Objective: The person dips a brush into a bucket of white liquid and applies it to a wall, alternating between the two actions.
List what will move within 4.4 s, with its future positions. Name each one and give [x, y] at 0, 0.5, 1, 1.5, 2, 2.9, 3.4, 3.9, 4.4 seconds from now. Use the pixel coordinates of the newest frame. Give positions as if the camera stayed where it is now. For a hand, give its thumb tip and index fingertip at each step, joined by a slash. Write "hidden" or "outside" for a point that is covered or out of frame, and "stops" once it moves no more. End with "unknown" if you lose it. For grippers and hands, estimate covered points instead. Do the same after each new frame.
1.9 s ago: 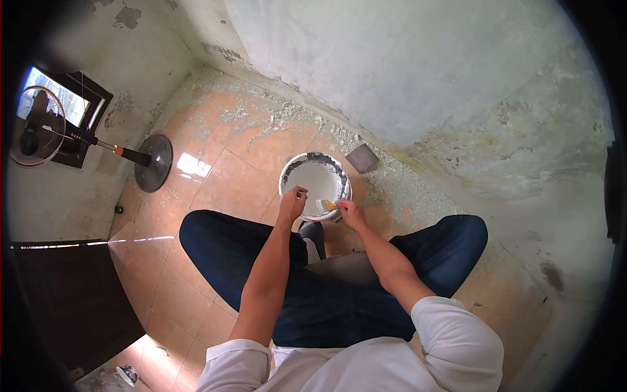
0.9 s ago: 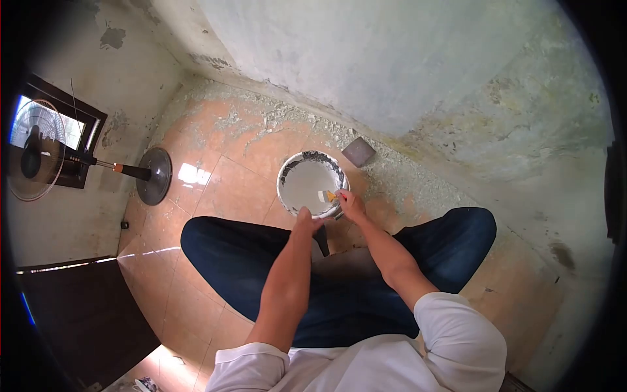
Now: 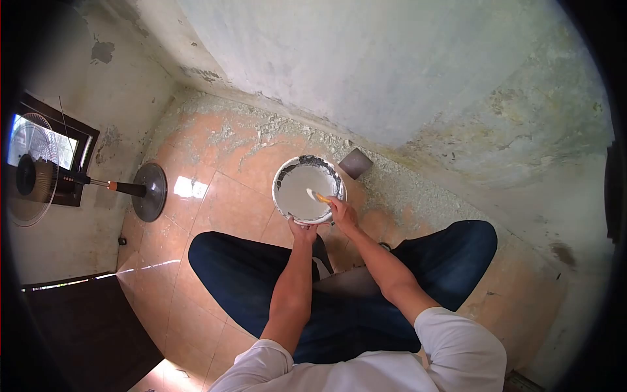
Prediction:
paintbrush with yellow and orange handle: [321, 198] [324, 204] [369, 165] [568, 100] [525, 130] [431, 154] [485, 116] [452, 132] [418, 146]
left hand: [292, 212]/[302, 204] [292, 210]/[297, 203] [319, 184]/[314, 176] [417, 135]/[419, 118] [408, 130]/[412, 119] [403, 103]/[409, 98] [393, 100]/[402, 95] [391, 96]/[401, 92] [388, 93]/[396, 90]
right hand: [330, 204]/[328, 199] [331, 201]/[331, 200] [389, 177]/[374, 179] [582, 136]/[570, 117] [521, 151]/[531, 134] [431, 158]/[431, 151] [479, 139]/[481, 126] [446, 151]/[447, 137] [419, 159]/[419, 149]

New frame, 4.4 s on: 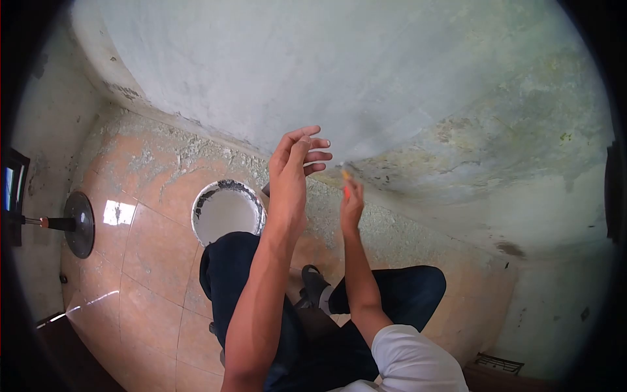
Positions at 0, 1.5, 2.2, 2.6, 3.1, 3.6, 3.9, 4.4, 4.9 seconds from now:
paintbrush with yellow and orange handle: [346, 175] [337, 179] [349, 175] [362, 171] [349, 175] [388, 153] [364, 172] [373, 165] [326, 193]
left hand: [305, 137]/[317, 129] [329, 139]/[334, 134] [336, 138]/[342, 134] [331, 138]/[339, 134] [328, 133]/[336, 129] [330, 135]/[337, 131] [330, 136]/[338, 131] [323, 136]/[332, 129] [324, 136]/[332, 131]
right hand: [346, 189]/[347, 178] [333, 185]/[328, 185] [350, 179]/[342, 180] [363, 178]/[351, 183] [351, 178]/[342, 185] [386, 161]/[372, 169] [365, 174]/[355, 179] [375, 169]/[361, 176] [326, 192]/[321, 195]

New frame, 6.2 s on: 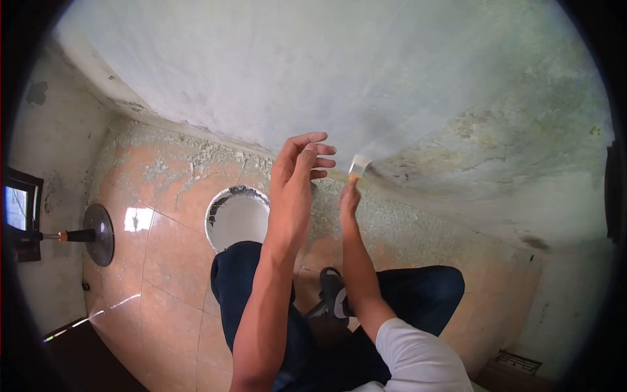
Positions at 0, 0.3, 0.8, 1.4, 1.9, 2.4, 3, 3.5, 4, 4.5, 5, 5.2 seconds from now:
paintbrush with yellow and orange handle: [355, 174] [332, 186] [334, 185] [327, 177] [330, 186] [339, 199] [349, 180] [340, 190] [342, 180] [361, 170] [508, 121] [602, 138]
left hand: [311, 146]/[325, 138] [308, 142]/[320, 136] [301, 137]/[312, 131] [303, 141]/[315, 135] [298, 135]/[310, 130] [307, 140]/[318, 134] unknown
right hand: [357, 178]/[346, 191] [336, 183]/[330, 195] [335, 189]/[325, 198] [325, 182]/[322, 185] [327, 190]/[325, 192] [338, 201]/[337, 200] [348, 184]/[347, 183] [339, 192]/[338, 194] [341, 185]/[341, 184] [365, 172]/[362, 169] [516, 144]/[509, 133] [599, 164]/[592, 140]

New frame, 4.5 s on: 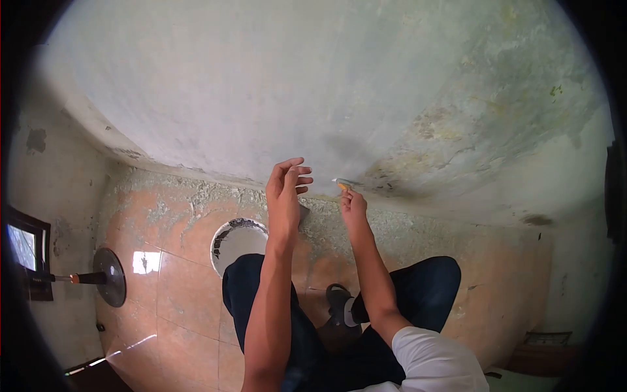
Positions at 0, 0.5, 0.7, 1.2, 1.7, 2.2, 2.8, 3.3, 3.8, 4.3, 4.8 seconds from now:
paintbrush with yellow and orange handle: [344, 187] [434, 115] [530, 93] [415, 142] [376, 158] [375, 160] [533, 88] [374, 192] hidden [444, 19] [353, 165]
left hand: [293, 167]/[301, 161] [290, 179]/[300, 170] [279, 179]/[290, 170] [256, 196]/[268, 184] [245, 192]/[256, 180] [267, 188]/[278, 177] [274, 185]/[285, 175] [266, 187]/[277, 178] [268, 190]/[276, 178] [247, 194]/[257, 181] [238, 197]/[250, 184]
right hand: [348, 188]/[344, 186] [448, 133]/[439, 125] [532, 119]/[520, 100] [401, 171]/[425, 140] [377, 165]/[382, 166] [368, 185]/[383, 159] [532, 134]/[540, 91] [382, 195]/[386, 170] unknown

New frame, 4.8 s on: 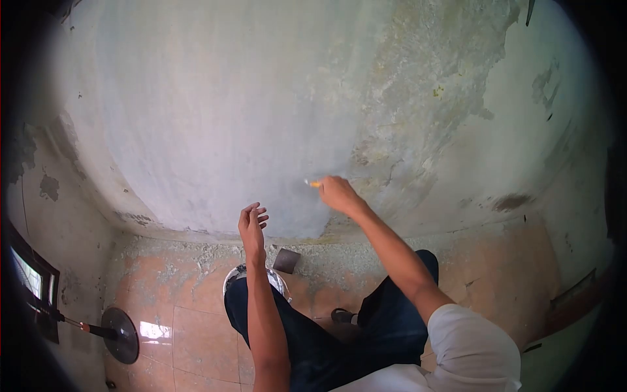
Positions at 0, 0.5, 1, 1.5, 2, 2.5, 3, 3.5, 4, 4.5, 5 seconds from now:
paintbrush with yellow and orange handle: [315, 184] [334, 96] [308, 250] [266, 281] [258, 289] [268, 283] [270, 297] stops
left hand: [255, 209]/[260, 204] [255, 207]/[259, 202] [221, 230]/[226, 224] [182, 248]/[188, 242] [188, 239]/[197, 234] [194, 233]/[201, 228] [202, 231]/[210, 224] [199, 231]/[206, 224] [193, 234]/[200, 229] [195, 245]/[197, 242] [196, 245]/[198, 240]
right hand: [322, 185]/[322, 183] [341, 119]/[343, 95] [307, 250]/[309, 248] [261, 278]/[264, 277] [252, 288]/[257, 289] [275, 274]/[273, 280] [275, 299]/[271, 295] [274, 294]/[275, 292] stops

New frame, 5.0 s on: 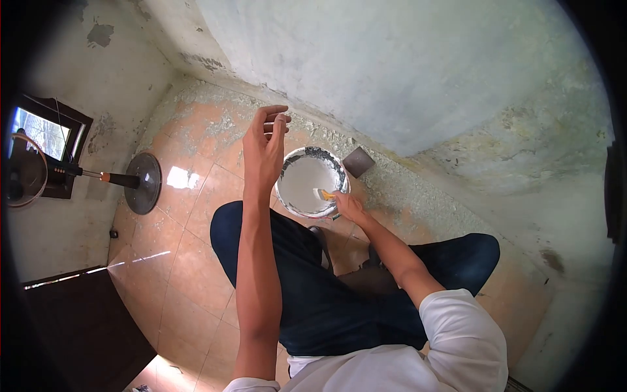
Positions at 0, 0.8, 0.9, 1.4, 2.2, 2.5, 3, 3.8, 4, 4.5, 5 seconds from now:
paintbrush with yellow and orange handle: [327, 195] [322, 189] [325, 193] [323, 199] [323, 192] [328, 201] [327, 200] [336, 197] [349, 198] [419, 163] hidden
left hand: [281, 116]/[286, 110] [281, 114]/[285, 108] [281, 114]/[285, 109] [282, 113]/[287, 109] [283, 114]/[287, 109] [284, 113]/[289, 109] [287, 114]/[291, 109] [310, 107]/[312, 103] [334, 108]/[335, 103] [422, 127]/[420, 122] [487, 163]/[485, 158]
right hand: [335, 197]/[334, 194] [334, 197]/[332, 192] [333, 199]/[332, 195] [331, 201]/[330, 197] [333, 202]/[331, 198] [336, 204]/[334, 200] [337, 207]/[334, 203] [347, 201]/[344, 199] [368, 198]/[360, 202] [434, 172]/[422, 165] unknown

